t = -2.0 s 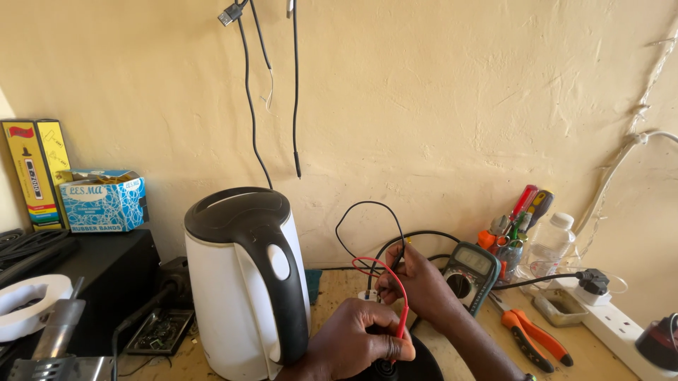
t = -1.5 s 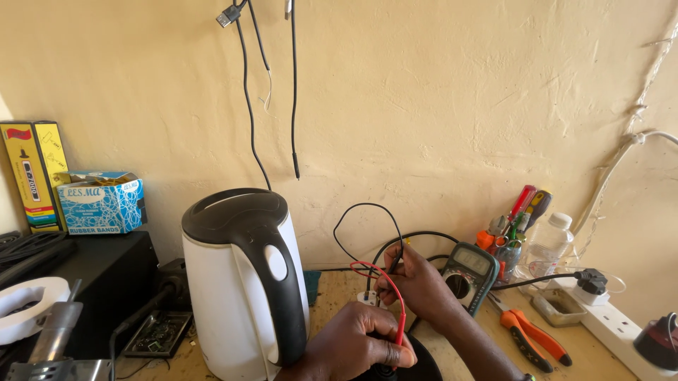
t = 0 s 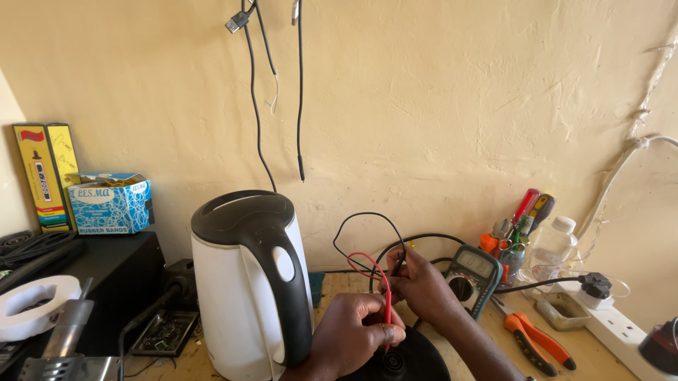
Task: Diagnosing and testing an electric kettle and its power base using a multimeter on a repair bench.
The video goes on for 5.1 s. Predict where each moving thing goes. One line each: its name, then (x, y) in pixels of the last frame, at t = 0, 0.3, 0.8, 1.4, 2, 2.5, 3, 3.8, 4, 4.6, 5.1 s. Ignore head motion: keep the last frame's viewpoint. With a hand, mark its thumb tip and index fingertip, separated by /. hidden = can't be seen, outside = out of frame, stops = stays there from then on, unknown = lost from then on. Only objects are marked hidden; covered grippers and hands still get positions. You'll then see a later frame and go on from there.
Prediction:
red multimeter probe: (388, 316) (393, 323) (385, 323) (388, 320) (390, 323) (393, 322) (390, 310) (401, 329) (402, 331) (398, 315) (381, 289)
left hand: (399, 335)/(401, 333) (403, 347)/(403, 347) (396, 338)/(397, 339) (403, 338)/(403, 337) (402, 340)/(400, 341) (404, 340)/(407, 337) (402, 321)/(399, 327) (417, 337)/(407, 348) (418, 341)/(407, 350) (411, 318)/(416, 324) (373, 305)/(381, 300)

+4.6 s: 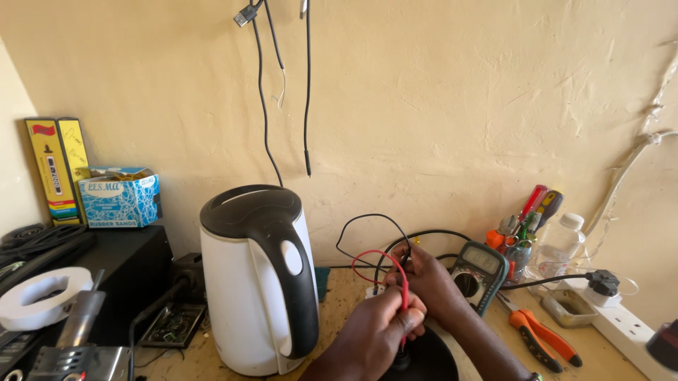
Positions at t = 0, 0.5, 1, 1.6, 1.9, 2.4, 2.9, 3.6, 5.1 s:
red multimeter probe: (405, 309) (387, 284) (377, 309) (380, 302) (391, 320) (388, 293) (395, 286) (392, 286) (345, 265)
black multimeter probe: (404, 261) (408, 257) (404, 260) (405, 258) (405, 260) (405, 258) (449, 232) (452, 233) (423, 247)
round black kettle base: (409, 360) (409, 360) (401, 358) (408, 362) (417, 359) (409, 342) (416, 334) (417, 333) (413, 326)
left hand: (418, 312)/(422, 319) (379, 300)/(387, 295) (421, 334)/(381, 320) (409, 318)/(387, 328) (415, 375)/(397, 318) (417, 373)/(393, 290) (426, 367)/(408, 270) (425, 368)/(405, 272) (382, 271)/(367, 277)
right hand: (387, 279)/(392, 266) (393, 278)/(393, 268) (392, 274)/(392, 263) (393, 270)/(390, 261) (392, 271)/(395, 265) (399, 272)/(392, 262) (428, 236)/(444, 231) (430, 235)/(445, 231) (408, 259)/(402, 260)

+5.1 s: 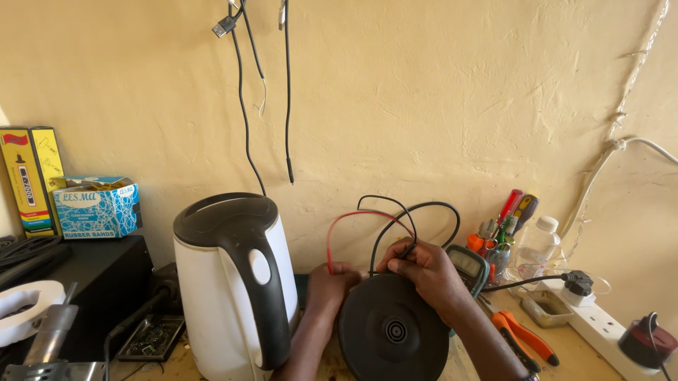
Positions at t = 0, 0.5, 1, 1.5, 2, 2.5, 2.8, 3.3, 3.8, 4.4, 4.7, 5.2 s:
red multimeter probe: (331, 271) (341, 260) (330, 254) (334, 256) (334, 255) (342, 251) (352, 272) (340, 269) (345, 272) (341, 257) (323, 253) (350, 299)
black multimeter probe: (406, 252) (401, 257) (399, 254) (395, 251) (390, 265) (379, 272) (399, 259) (406, 246) (406, 256) (404, 266) stops
round black kettle base: (394, 329) (393, 334) (389, 331) (385, 329) (385, 341) (385, 341) (387, 324) (372, 321) (371, 324) (374, 320) (375, 315) (375, 314)
white three-pin plug: hidden (366, 275) (365, 263) (363, 270) (360, 271) (370, 271) (376, 271) (387, 271) hidden hidden hidden hidden
left hand: (367, 276)/(352, 283) (359, 258)/(362, 262) (350, 246)/(352, 257) (362, 252)/(361, 257) (360, 251)/(363, 257) (369, 248)/(363, 246) (394, 276)/(367, 293) (361, 275)/(363, 274) (365, 268)/(366, 268) (351, 249)/(362, 255) (330, 244)/(352, 242) (337, 237)/(364, 283)
right hand: (391, 264)/(385, 265) (386, 270)/(381, 270) (381, 266)/(380, 262) (377, 261)/(378, 265) (371, 275)/(370, 269) (372, 278)/(362, 272) (389, 256)/(383, 247) (394, 249)/(387, 251) (392, 257)/(383, 252) (378, 260)/(374, 267) (384, 258)/(376, 259) (383, 258)/(378, 260)

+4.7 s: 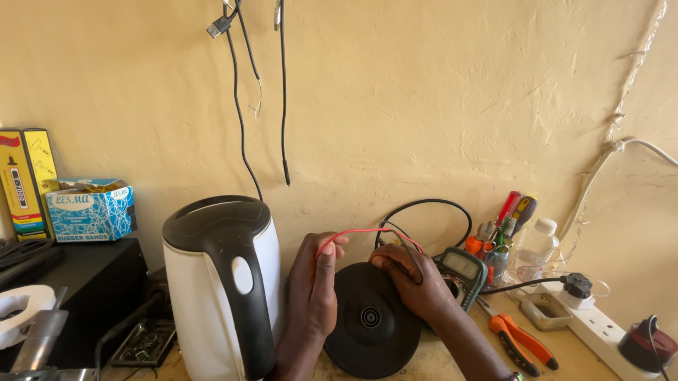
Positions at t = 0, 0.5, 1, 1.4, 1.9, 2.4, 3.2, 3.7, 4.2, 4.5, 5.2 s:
red multimeter probe: (318, 255) (345, 302) (366, 270) (358, 274) (359, 284) (359, 284) (355, 286) (348, 291) (353, 305) stops
black multimeter probe: (402, 269) (402, 265) (397, 264) (393, 263) (392, 266) (391, 270) (390, 271) (384, 274) (401, 261) (384, 272) (395, 264)
round black kettle base: (371, 319) (370, 317) (369, 316) (370, 316) (370, 317) (370, 316) (370, 317) (366, 329) (366, 347) stops
left hand: (324, 246)/(348, 244) (332, 239)/(359, 285) (385, 279)/(373, 271) (367, 277)/(367, 279) (371, 293)/(373, 292) (371, 293)/(370, 292) (367, 299)/(368, 293) (365, 288)/(361, 295) (363, 311)/(363, 328) (366, 311)/(363, 324) (367, 308)/(364, 319)
right hand: (380, 260)/(372, 261) (379, 260)/(374, 262) (379, 258)/(374, 264) (378, 257)/(377, 265) (378, 259)/(376, 263) (379, 261)/(376, 261) (382, 263)/(376, 269) (374, 275)/(372, 279) (375, 259)/(373, 264) (364, 287)/(373, 273) (383, 270)/(372, 265)

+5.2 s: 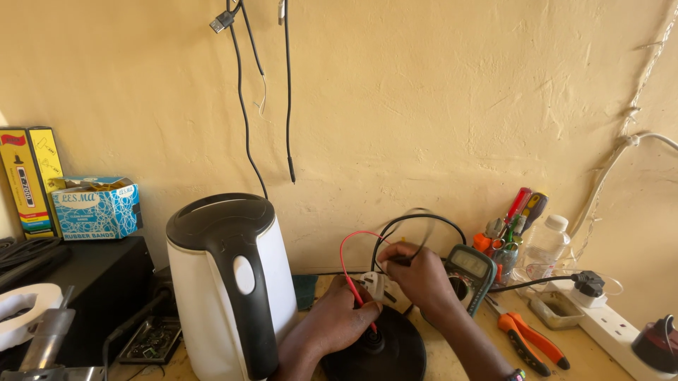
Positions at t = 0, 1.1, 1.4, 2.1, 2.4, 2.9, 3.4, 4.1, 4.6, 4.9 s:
black multimeter probe: (403, 261) (395, 261) (389, 260) (388, 262) (387, 263) (387, 260) (389, 259) stops
left hand: (374, 306)/(372, 317) (376, 306)/(371, 319) (377, 306)/(375, 316) (378, 305)/(374, 313) (377, 305)/(376, 305) (372, 306)/(370, 326) (385, 310)/(363, 324) (383, 309)/(363, 322) (392, 310)/(373, 324) (389, 310)/(373, 326)
right hand: (391, 267)/(379, 263) (379, 272)/(381, 275) (370, 268)/(371, 277) (374, 267)/(378, 278) (373, 266)/(378, 278) (373, 266)/(378, 278) (374, 267)/(376, 277) (375, 258)/(377, 270) stops

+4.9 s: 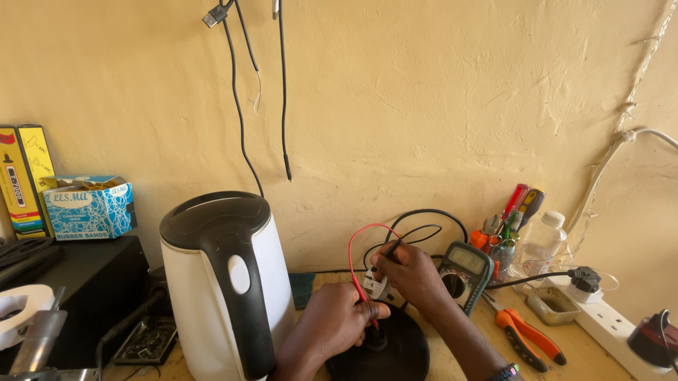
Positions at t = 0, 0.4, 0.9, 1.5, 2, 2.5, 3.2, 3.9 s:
red multimeter probe: (364, 300) (368, 299) (373, 306) (370, 306) (370, 305) (370, 306) (374, 306) (380, 311)
left hand: (386, 308)/(371, 323) (395, 303)/(369, 321) (400, 327)/(385, 330) (395, 333)/(388, 332) (394, 333)/(386, 332) (392, 334)/(388, 333) (397, 330)/(397, 332) (402, 347)/(399, 336)
right hand: (372, 255)/(376, 269) (372, 256)/(374, 268) (373, 257)/(376, 266) (371, 254)/(373, 266) (374, 263)/(375, 272) (376, 267)/(373, 274) stops

